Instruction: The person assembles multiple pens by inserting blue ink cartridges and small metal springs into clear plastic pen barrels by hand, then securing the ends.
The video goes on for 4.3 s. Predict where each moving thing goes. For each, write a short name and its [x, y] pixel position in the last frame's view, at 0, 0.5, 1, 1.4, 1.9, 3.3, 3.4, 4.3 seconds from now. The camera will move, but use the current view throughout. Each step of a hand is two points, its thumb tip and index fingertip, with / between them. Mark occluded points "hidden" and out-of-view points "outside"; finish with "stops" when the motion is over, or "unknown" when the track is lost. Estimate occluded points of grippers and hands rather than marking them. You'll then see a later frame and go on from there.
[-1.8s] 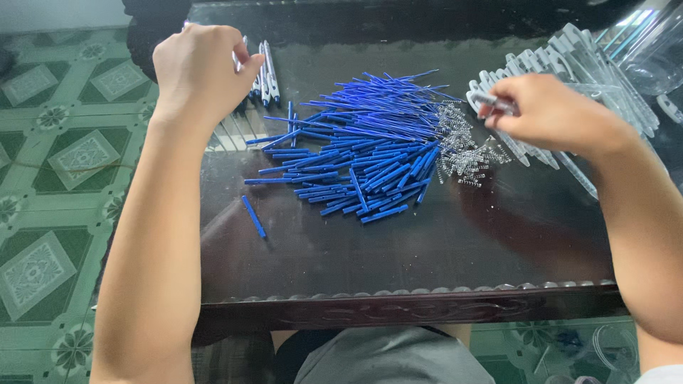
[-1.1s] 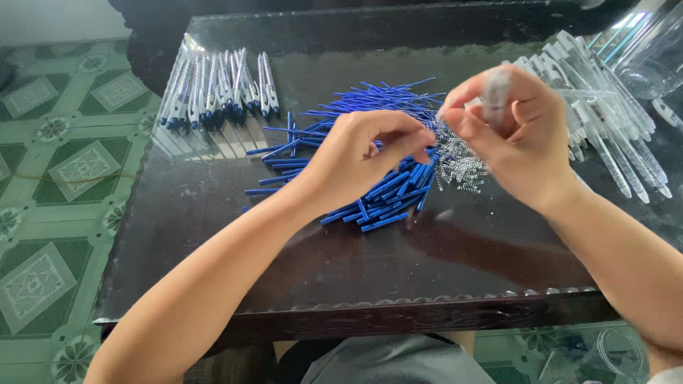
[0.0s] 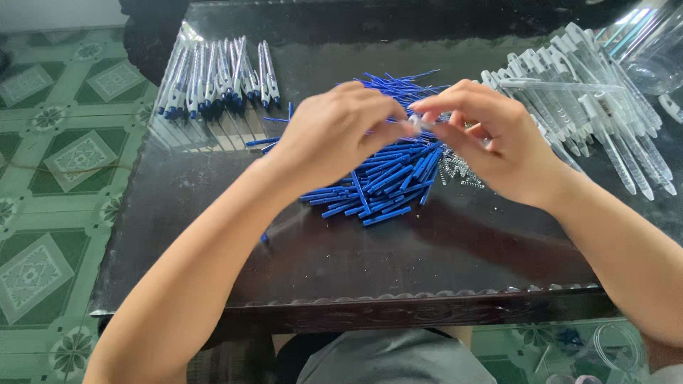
left hand: [412, 129]/[399, 129] [334, 122]/[333, 129] [332, 106]/[328, 115] [338, 106]/[338, 117] [348, 102]/[343, 110] [289, 119]/[272, 128] [291, 122]/[265, 126] [352, 115]/[349, 111]
right hand: [437, 126]/[415, 110] [435, 126]/[415, 113] [442, 132]/[420, 122] [441, 131]/[420, 124] [441, 126]/[415, 116] [452, 109]/[431, 106] [452, 111]/[429, 107] [442, 124]/[421, 112]

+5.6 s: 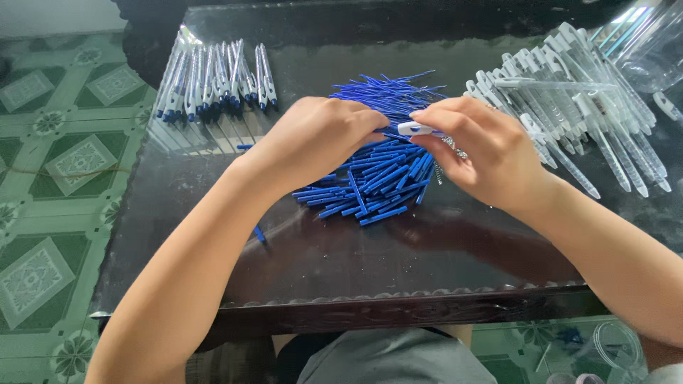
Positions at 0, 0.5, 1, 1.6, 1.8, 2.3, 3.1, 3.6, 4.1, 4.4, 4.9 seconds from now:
clear pen barrel with white clip: [435, 132] [424, 144] [219, 44] hidden hidden hidden hidden hidden hidden hidden hidden
clear pen barrel with white clip: hidden hidden [495, 128] [495, 128] [495, 128] [456, 137] [469, 120] [451, 121] [435, 141] [437, 131] [431, 130]
small metal spring: hidden hidden hidden hidden hidden hidden hidden hidden [414, 116] [407, 120] [404, 125]
left hand: [380, 137]/[371, 138] [412, 170]/[404, 132] [211, 61]/[197, 81] [217, 63]/[185, 91] [225, 53]/[187, 68] [267, 71]/[240, 71] [321, 89]/[302, 93] [430, 160]/[419, 162] [398, 113]/[390, 119] [396, 118]/[388, 125] [397, 119]/[393, 124]
right hand: [416, 141]/[418, 120] [415, 148]/[413, 130] [476, 85]/[484, 76] [498, 114]/[490, 97] [493, 111]/[493, 103] [437, 157]/[465, 158] [453, 133]/[467, 146] [429, 156]/[433, 160] [436, 133]/[415, 146] [443, 125]/[423, 137] [436, 131]/[418, 132]

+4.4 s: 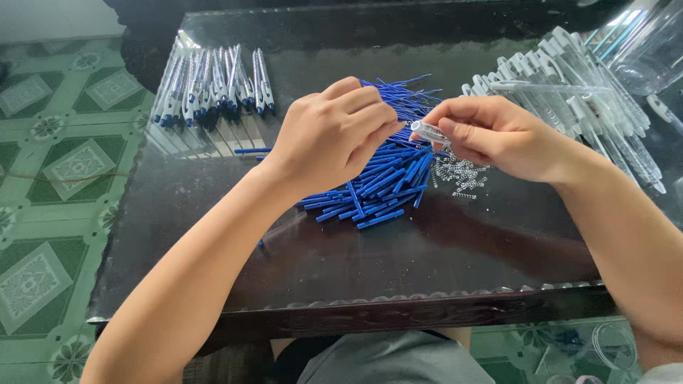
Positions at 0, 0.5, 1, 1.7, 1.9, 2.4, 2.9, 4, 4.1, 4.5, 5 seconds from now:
clear pen barrel with white clip: [435, 134] [430, 133] [441, 113] [426, 132] [426, 133] [445, 120] [477, 99] [468, 104] [465, 101] [479, 83] [457, 105]
thin blue ink cartridge: hidden hidden hidden hidden hidden hidden hidden [402, 106] [395, 97] [388, 76] [391, 101]
left hand: [395, 122]/[387, 128] [396, 123]/[391, 128] [333, 139]/[330, 134] [336, 140]/[332, 135] [338, 142]/[332, 132] [353, 124]/[342, 123] [376, 130]/[378, 122] [368, 109]/[370, 116] [357, 98]/[360, 106] [337, 79]/[345, 86] [356, 97]/[359, 104]
right hand: [442, 128]/[421, 140] [435, 134]/[417, 135] [440, 109]/[432, 135] [422, 135]/[420, 152] [422, 137]/[420, 152] [415, 148]/[416, 126] [443, 104]/[449, 116] [435, 118]/[430, 107] [433, 128]/[426, 96] [456, 91]/[446, 73] [431, 114]/[424, 89]

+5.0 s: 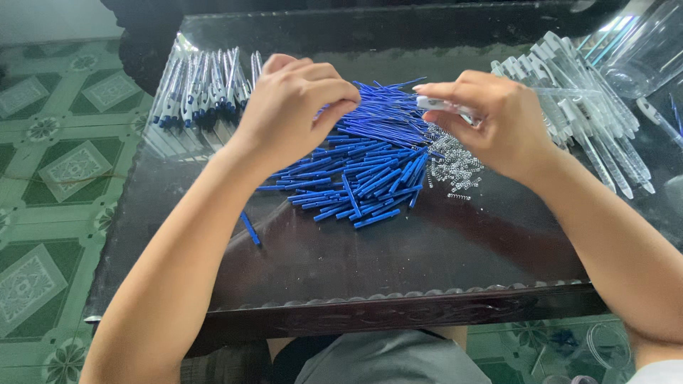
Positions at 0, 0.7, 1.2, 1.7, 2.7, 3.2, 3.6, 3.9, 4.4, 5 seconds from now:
clear pen barrel with white clip: [450, 107] [425, 135] [434, 120] [429, 126] [423, 139] [422, 141] [362, 50] hidden hidden hidden
blue plastic pen plunger: hidden hidden hidden [380, 122] [382, 134] [380, 137] hidden hidden hidden hidden
left hand: [352, 99]/[355, 105] [392, 134]/[392, 117] [363, 126]/[377, 98] [379, 123]/[351, 123] [395, 140]/[357, 138] [397, 147]/[364, 139] [280, 83]/[293, 100] [196, 74]/[174, 94] [218, 92]/[195, 98] [236, 62]/[217, 81]
right hand: [425, 116]/[419, 92] [412, 142]/[404, 112] [415, 130]/[419, 108] [412, 133]/[414, 114] [409, 140]/[407, 125] [407, 142]/[404, 127] [409, 115]/[436, 72] [439, 100]/[450, 69] [452, 103]/[461, 86] [481, 122]/[470, 108]

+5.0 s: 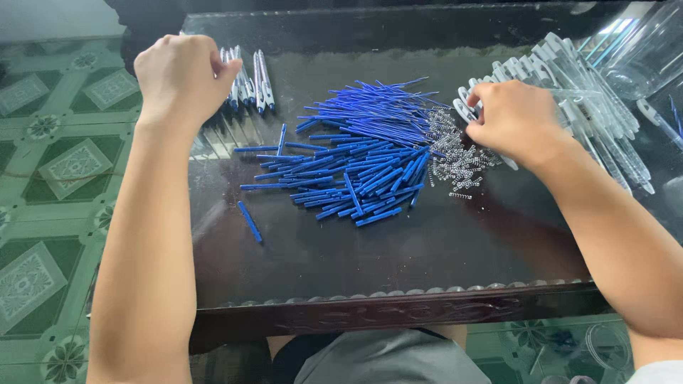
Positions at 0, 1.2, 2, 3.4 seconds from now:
clear pen barrel with white clip: [482, 130] [471, 105] [433, 116] [449, 121]
small metal spring: hidden [458, 134] [402, 113] hidden
left hand: [237, 62]/[218, 81] [266, 68]/[247, 84] [391, 108]/[385, 114] [347, 134]/[344, 131]
right hand: [480, 123]/[470, 109] [460, 129]/[467, 136] [422, 128]/[408, 122] [420, 131]/[448, 137]

